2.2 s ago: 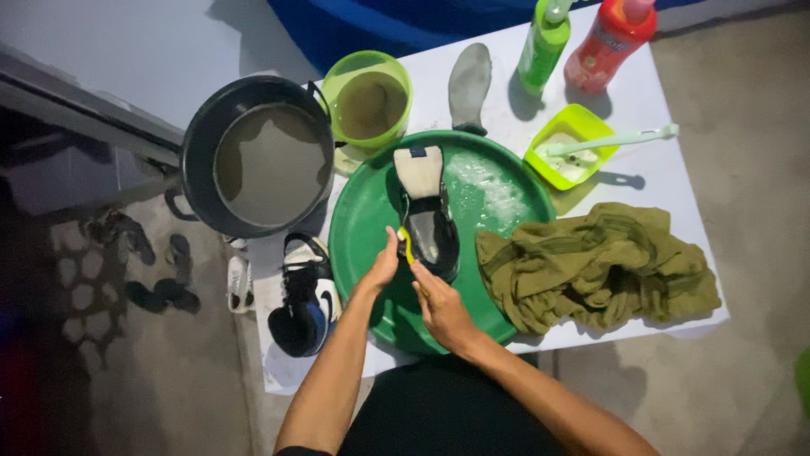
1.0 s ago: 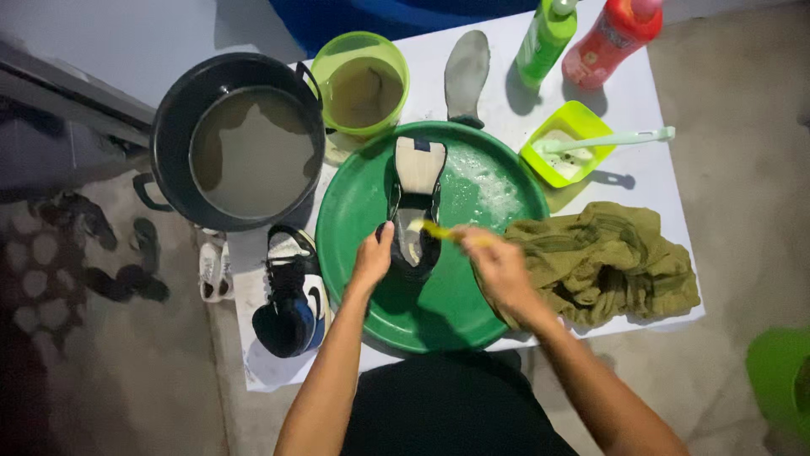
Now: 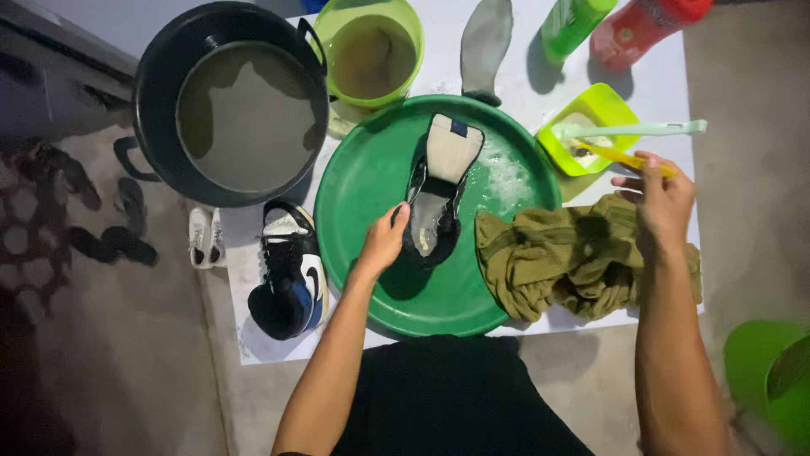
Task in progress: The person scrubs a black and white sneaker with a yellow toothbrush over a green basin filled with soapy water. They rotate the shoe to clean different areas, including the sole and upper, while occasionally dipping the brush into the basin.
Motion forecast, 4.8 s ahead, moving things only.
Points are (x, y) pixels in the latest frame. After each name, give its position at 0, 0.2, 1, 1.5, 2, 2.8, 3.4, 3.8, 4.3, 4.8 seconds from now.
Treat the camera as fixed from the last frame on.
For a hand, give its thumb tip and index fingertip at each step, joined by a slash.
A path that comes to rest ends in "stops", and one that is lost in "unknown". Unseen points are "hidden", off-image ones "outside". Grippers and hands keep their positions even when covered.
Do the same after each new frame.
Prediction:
yellow toothbrush: (620, 157) (554, 187) (420, 261) (414, 263) (427, 258) (430, 278) (417, 249) (408, 251) (414, 248) (406, 238)
left hand: (404, 208)/(404, 206) (397, 207)/(404, 204) (393, 204)/(404, 202) (389, 205)/(399, 201) (403, 202)/(411, 197) (397, 206)/(411, 198) (393, 207)/(408, 202) (400, 216)/(389, 228) stops
right hand: (648, 157)/(632, 154) (586, 191)/(569, 188) (437, 304)/(426, 277) (429, 301)/(423, 278) (447, 290)/(437, 267) (445, 287)/(438, 274) (419, 289)/(417, 265) (418, 287)/(417, 265) (421, 281)/(418, 258) (412, 278)/(412, 255)

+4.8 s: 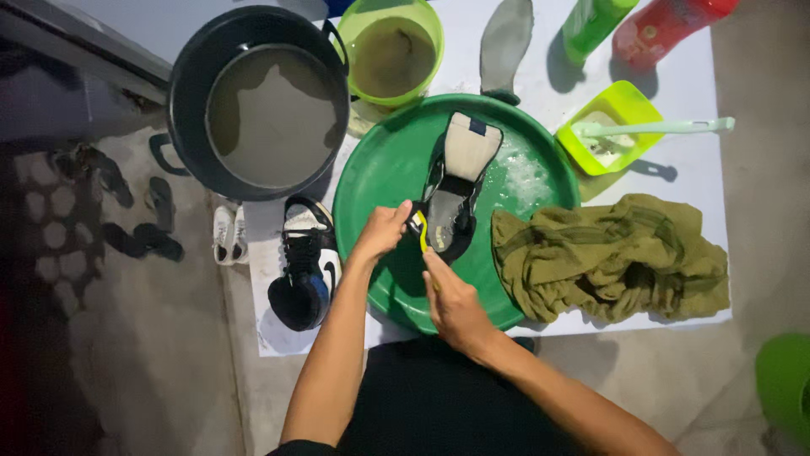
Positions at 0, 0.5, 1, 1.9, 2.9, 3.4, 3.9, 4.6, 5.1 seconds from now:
black and white sneaker with cream tongue pulled open: (457, 185) (456, 189) (457, 189) (457, 187) (452, 178) (459, 183) (462, 196) stops
yellow toothbrush: (423, 236) (426, 232) (422, 234) (439, 222) (470, 198) (624, 152) (634, 156) (423, 222) (410, 222)
left hand: (409, 202)/(405, 230) (410, 207)/(410, 233) (411, 213)/(413, 234) (412, 210)/(410, 220) (425, 227)/(384, 215) (401, 193)/(376, 163) (417, 226)/(378, 188) (386, 190)/(387, 177) (385, 193)/(389, 179)
right hand: (428, 276)/(428, 253) (420, 277)/(423, 252) (418, 279)/(419, 255) (448, 227)/(446, 218) (499, 211)/(485, 198) (640, 151)/(636, 149) (652, 159)/(646, 152) (436, 248)/(432, 228) (416, 253)/(413, 232)

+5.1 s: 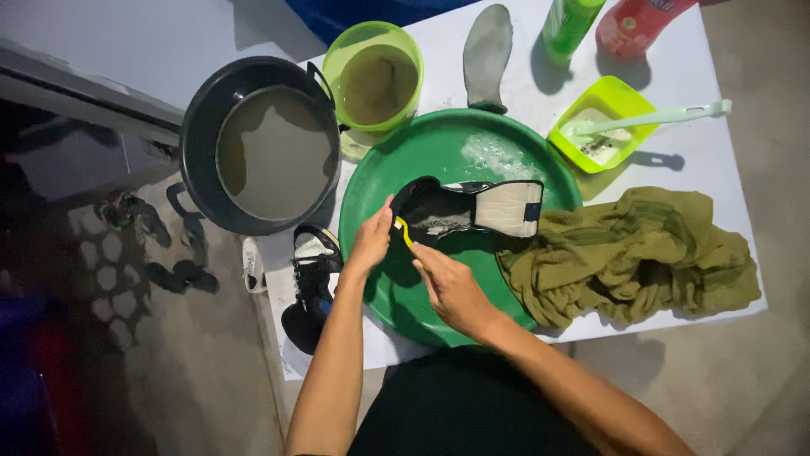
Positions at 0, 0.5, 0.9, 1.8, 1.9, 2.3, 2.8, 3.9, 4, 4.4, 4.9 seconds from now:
yellow toothbrush: (408, 237) (412, 240) (411, 230) (415, 230) (415, 229) (425, 226) (425, 235) (429, 240) (424, 247) (438, 239) (427, 233)
left hand: (387, 210)/(391, 196) (387, 208)/(391, 194) (387, 207)/(389, 190) (397, 206)/(400, 189) (397, 205)/(399, 189) (401, 204)/(403, 189) (404, 205)/(404, 192) (402, 212)/(404, 198) (403, 213)/(405, 199) (403, 212)/(404, 199) (402, 203)/(404, 191)
right hand: (416, 267)/(412, 246) (422, 256)/(419, 243) (421, 245)/(417, 233) (419, 240)/(419, 230) (419, 240)/(419, 233) (433, 228)/(431, 223) (436, 240)/(430, 232) (442, 253)/(438, 246) (435, 262)/(434, 251) (448, 253)/(445, 244) (435, 244)/(431, 233)

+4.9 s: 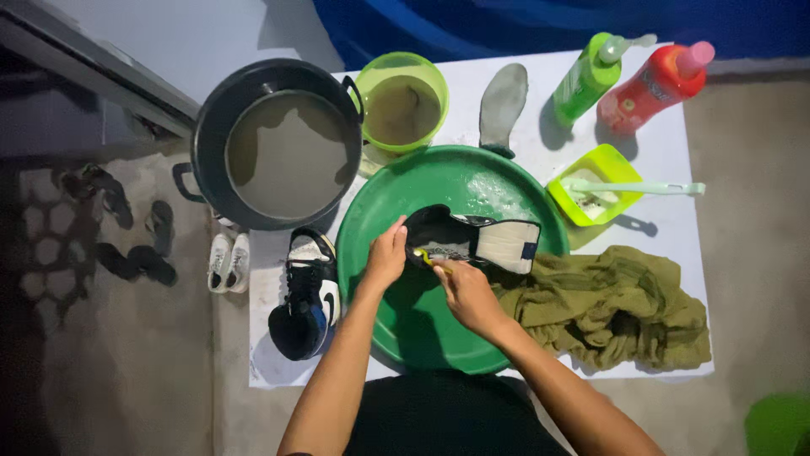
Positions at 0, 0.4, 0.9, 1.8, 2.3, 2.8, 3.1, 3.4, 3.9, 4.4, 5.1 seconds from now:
black and white sneaker with cream tongue pulled open: (471, 239) (475, 230) (474, 221) (473, 227) (471, 229) (471, 232) (470, 232) (469, 232) (469, 234) stops
yellow toothbrush: (429, 261) (425, 244) (422, 228) (435, 246) (435, 245) (435, 254) (431, 255) (424, 250) (428, 253) (421, 250) (595, 203)
left hand: (402, 227)/(404, 216) (407, 210)/(407, 201) (407, 203)/(407, 195) (406, 210)/(406, 201) (403, 210)/(404, 202) (404, 214)/(404, 205) (402, 214)/(404, 206) (402, 215)/(403, 207) (400, 217)/(402, 209) (400, 220)/(401, 212) (399, 224)/(401, 215)
right hand: (435, 272)/(432, 261) (429, 241)/(429, 241) (412, 214)/(422, 220) (439, 250)/(436, 245) (434, 245)/(433, 243) (436, 251)/(441, 254) (430, 255)/(429, 252) (428, 253)/(425, 248) (437, 254)/(433, 249) (428, 245)/(425, 242) (609, 214)/(601, 208)

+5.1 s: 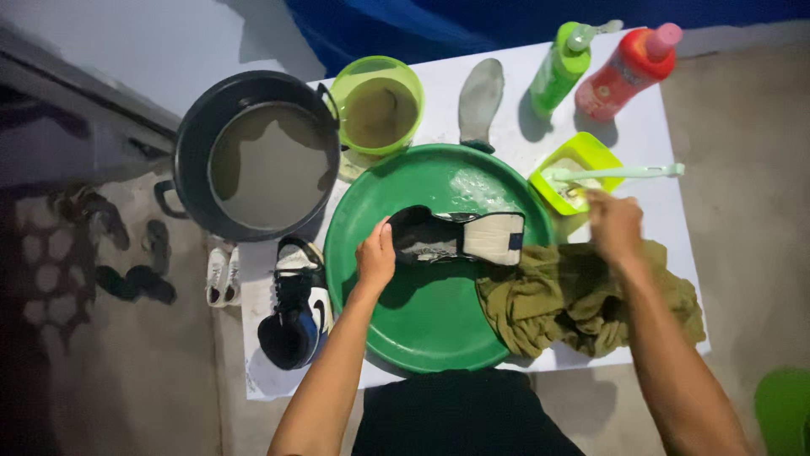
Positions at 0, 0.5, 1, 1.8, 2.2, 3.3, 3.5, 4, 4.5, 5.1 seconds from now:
black and white sneaker with cream tongue pulled open: (457, 236) (457, 237) (451, 237) (446, 250) (449, 246) (453, 248) (453, 248) (452, 247) (451, 245) (445, 248)
yellow toothbrush: (580, 190) (611, 185) (426, 246) (441, 243) (434, 258) (421, 260) (422, 258) (424, 257) (423, 256) (450, 246)
right hand: (594, 200)/(586, 195) (632, 191)/(620, 186) (466, 258)/(450, 246) (457, 270)/(447, 254) (460, 271)/(450, 259) (447, 271)/(434, 265) (446, 265)/(442, 260) (456, 266)/(433, 251) (447, 263)/(432, 250) (466, 267)/(456, 259)

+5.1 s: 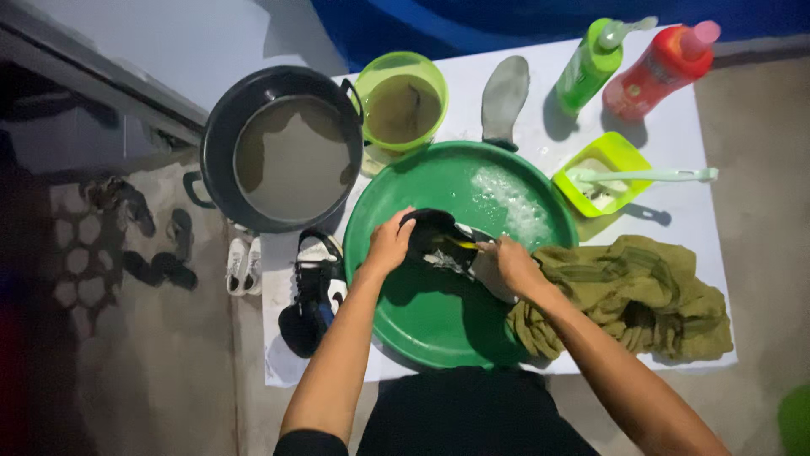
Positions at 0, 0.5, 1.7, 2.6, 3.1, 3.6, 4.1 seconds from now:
black and white sneaker with cream tongue pulled open: (463, 247) (470, 250) (485, 240) (483, 242) (479, 251) stops
yellow toothbrush: (468, 244) (435, 268) (461, 265) (474, 271) (645, 189) (623, 201) (564, 243)
left hand: (411, 222)/(410, 209) (407, 225)/(404, 215) (428, 216)/(426, 210) (423, 221)/(420, 214) (417, 235)/(414, 228) (416, 236)/(413, 229) (422, 232)/(418, 225)
right hand: (484, 267)/(474, 258) (441, 287)/(444, 285) (467, 273)/(466, 270) (476, 289)/(477, 278) (647, 184)/(641, 190) (627, 197)/(631, 197) (586, 245)/(574, 244)

